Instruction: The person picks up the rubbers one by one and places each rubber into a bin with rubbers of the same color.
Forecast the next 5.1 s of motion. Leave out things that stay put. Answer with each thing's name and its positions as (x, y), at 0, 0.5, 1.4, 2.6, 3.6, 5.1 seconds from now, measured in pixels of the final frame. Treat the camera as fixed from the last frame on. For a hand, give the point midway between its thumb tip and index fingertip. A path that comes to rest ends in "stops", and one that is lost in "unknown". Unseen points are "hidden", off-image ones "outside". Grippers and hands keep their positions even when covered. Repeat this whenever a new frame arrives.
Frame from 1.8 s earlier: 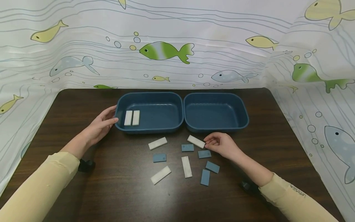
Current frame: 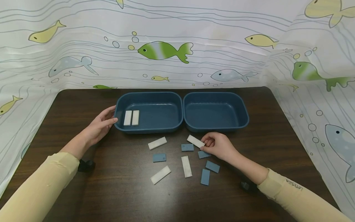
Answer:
white rectangular rubber: (196, 142) (196, 143) (192, 142) (178, 125) (157, 113) (145, 115)
right hand: (200, 147) (200, 147) (196, 143) (176, 121) (152, 105) (140, 107)

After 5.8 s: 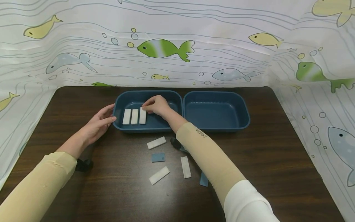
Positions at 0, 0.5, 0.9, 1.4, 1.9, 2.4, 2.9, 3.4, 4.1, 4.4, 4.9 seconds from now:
right hand: (139, 108) (139, 110) (139, 111) (139, 112) (138, 112) (139, 110) (138, 109) (137, 112) (151, 128) (161, 136) (174, 147)

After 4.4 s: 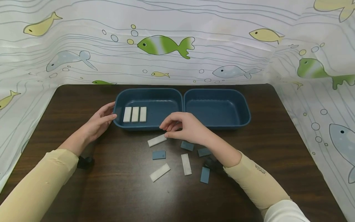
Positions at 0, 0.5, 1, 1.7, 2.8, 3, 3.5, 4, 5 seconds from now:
white rectangular rubber: (186, 164) (186, 164) (186, 164) (186, 164) (186, 165) (186, 165) (187, 166) (185, 166) (173, 141)
right hand: (161, 133) (174, 144) (180, 152) (181, 159) (181, 163) (181, 163) (181, 163) (180, 161) (168, 136)

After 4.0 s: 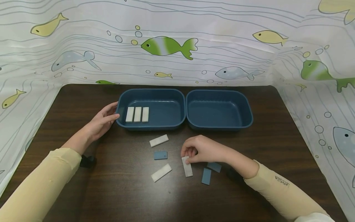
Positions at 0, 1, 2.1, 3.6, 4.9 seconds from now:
white rectangular rubber: (187, 166) (175, 142) (164, 120) (155, 115) (154, 113)
right hand: (181, 161) (170, 136) (158, 113) (150, 107) (149, 106)

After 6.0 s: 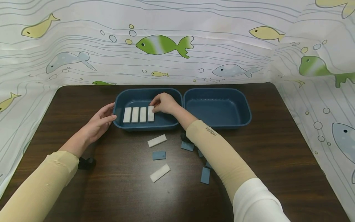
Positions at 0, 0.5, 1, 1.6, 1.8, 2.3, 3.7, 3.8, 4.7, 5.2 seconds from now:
right hand: (148, 109) (147, 109) (147, 109) (147, 109) (147, 109) (147, 109) (144, 108) (144, 110) (146, 135) (149, 149)

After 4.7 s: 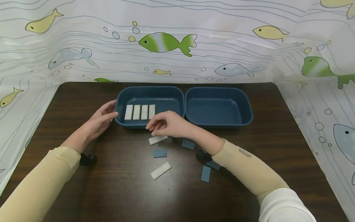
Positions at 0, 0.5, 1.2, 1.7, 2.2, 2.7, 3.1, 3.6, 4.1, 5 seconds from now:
white rectangular rubber: (161, 170) (161, 170) (161, 170) (161, 170) (161, 170) (160, 171) (161, 171) (162, 173) (161, 171) (158, 153)
right hand: (147, 132) (150, 147) (159, 160) (159, 165) (160, 169) (161, 170) (162, 171) (164, 172) (161, 169) (154, 152)

